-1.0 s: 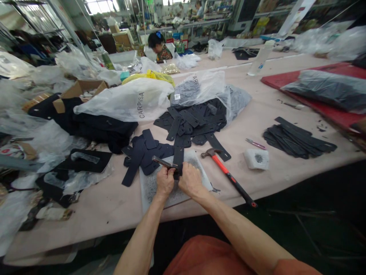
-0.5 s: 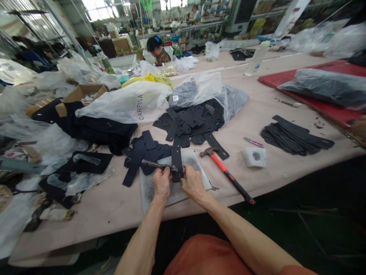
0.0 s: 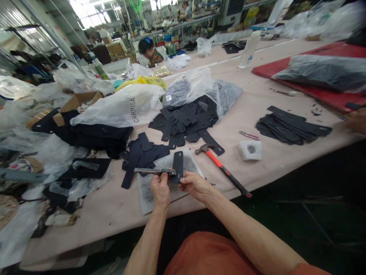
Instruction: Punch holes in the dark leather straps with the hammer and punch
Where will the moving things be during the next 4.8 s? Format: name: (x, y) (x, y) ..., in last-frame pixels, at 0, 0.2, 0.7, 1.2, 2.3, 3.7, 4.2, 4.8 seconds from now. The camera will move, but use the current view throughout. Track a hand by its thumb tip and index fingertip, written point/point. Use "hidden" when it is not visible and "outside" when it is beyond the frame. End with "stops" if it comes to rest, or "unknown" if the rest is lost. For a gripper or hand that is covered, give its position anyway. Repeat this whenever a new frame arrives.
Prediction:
metal hole punch: (156, 171) (157, 173) (159, 177) (157, 178) (160, 183) (144, 185) (146, 180) (148, 181)
dark leather strap: (178, 167) (181, 168) (179, 167) (176, 170) (178, 176) (179, 177) (180, 136) hidden
left hand: (166, 172)/(167, 170) (168, 173)/(169, 172) (173, 178)/(174, 176) (169, 179)/(171, 176) (174, 183)/(174, 180) (151, 182)/(153, 183) (153, 181)/(155, 179) (154, 182)/(157, 179)
right hand: (182, 183)/(183, 179) (185, 186)/(181, 178) (187, 188)/(187, 180) (182, 182)/(185, 180) (197, 169)/(196, 176) (183, 173)/(183, 177) (186, 133)/(184, 135) (141, 150)/(144, 146)

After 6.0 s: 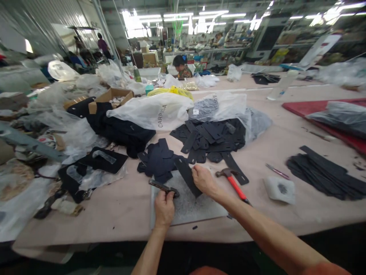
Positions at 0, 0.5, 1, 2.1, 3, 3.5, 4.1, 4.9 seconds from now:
metal hole punch: (164, 188) (162, 187) (179, 172) (187, 172) (188, 171) (184, 169) (171, 191) (146, 236)
pink thread snips: (278, 172) (278, 172) (278, 172) (278, 172) (278, 172) (278, 172) (278, 172) (217, 204)
dark leather strap: (188, 176) (197, 196) (193, 189) (192, 188) (192, 188) (189, 187) (195, 198) (195, 198)
left hand: (171, 192)/(172, 191) (172, 190)/(171, 189) (186, 175)/(186, 175) (192, 175)/(193, 173) (191, 175)/(192, 174) (191, 173)/(190, 174) unknown
right hand: (193, 168)/(192, 173) (201, 197)/(203, 193) (191, 201)/(195, 185) (190, 198)/(196, 182) (191, 198)/(196, 182) (190, 199)/(195, 182) (269, 180)/(263, 175) unknown

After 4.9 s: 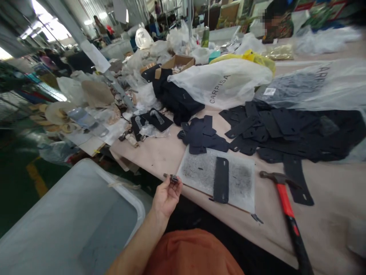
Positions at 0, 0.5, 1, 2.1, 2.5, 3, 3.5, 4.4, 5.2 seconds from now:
metal hole punch: (172, 178) (163, 186) (150, 184) (146, 185) (139, 187) (131, 191) (134, 198) (133, 191) (135, 190)
pink thread snips: (248, 197) (179, 186) (175, 188) (172, 188) (169, 192) (167, 190) hidden hidden hidden
left hand: (169, 177)/(171, 177) (160, 183)/(161, 182) (153, 182)/(154, 182) (148, 184)/(153, 185) (141, 187)/(145, 183) (139, 192)/(138, 186) (147, 200)/(139, 194) (136, 193)/(141, 189) (137, 190)/(141, 187)

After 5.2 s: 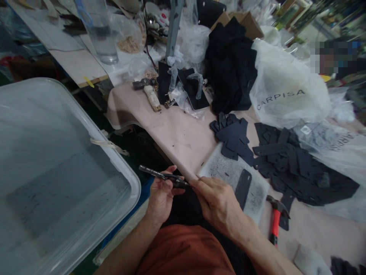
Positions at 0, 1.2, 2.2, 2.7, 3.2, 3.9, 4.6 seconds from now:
metal hole punch: (164, 176) (169, 177) (159, 162) (246, 217) outside outside outside
pink thread snips: hidden (177, 179) (192, 186) (291, 212) (315, 223) stops
left hand: (173, 181)/(172, 175) (162, 169)/(174, 171) (157, 164)/(163, 164) unknown
right hand: (198, 188)/(190, 189) (209, 190)/(202, 189) (238, 202)/(230, 203) (353, 240)/(342, 228) outside/(347, 269) outside outside

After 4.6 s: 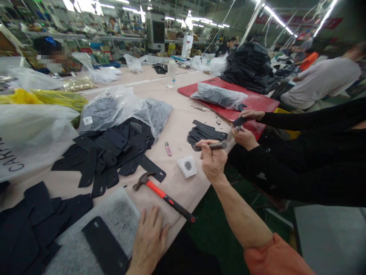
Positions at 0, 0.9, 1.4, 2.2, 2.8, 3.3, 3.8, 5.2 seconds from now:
metal hole punch: (212, 146) (192, 184) (167, 200) outside outside outside (60, 240) (89, 222)
dark leather strap: (106, 247) (106, 247) (106, 247) (106, 247) (106, 247) (103, 251) (103, 248) (102, 254)
left hand: (165, 225)/(165, 217) (164, 227)/(165, 221) (146, 247)/(150, 238) outside outside outside/(68, 272) (76, 235)/(81, 227) (90, 226)/(94, 221)
right hand: (197, 149)/(195, 149) (189, 176)/(189, 184) (159, 198)/(161, 201) outside outside outside/(88, 269) outside/(89, 254) outside/(90, 249)

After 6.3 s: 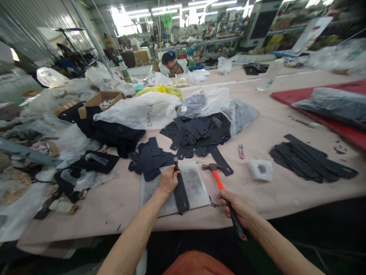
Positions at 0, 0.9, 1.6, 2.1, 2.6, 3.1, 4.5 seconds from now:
metal hole punch: (176, 167) (176, 165) (175, 166) (164, 159) (161, 168) (170, 176) (184, 178)
red and black claw hammer: (224, 194) (229, 141) (227, 179) stops
dark leather strap: (181, 193) (181, 193) (181, 193) (180, 186) (178, 171) stops
left hand: (176, 171)/(178, 169) (176, 171)/(178, 169) (176, 171)/(177, 170) (170, 164)/(171, 165) (169, 171)/(169, 171) (177, 179)/(179, 178) (182, 182)/(184, 181)
right hand: (220, 192)/(220, 196) (227, 158)/(227, 166) (225, 177)/(226, 182) (178, 206)/(177, 183) (178, 186)/(177, 168) (187, 188)/(184, 175) (224, 183)/(224, 179)

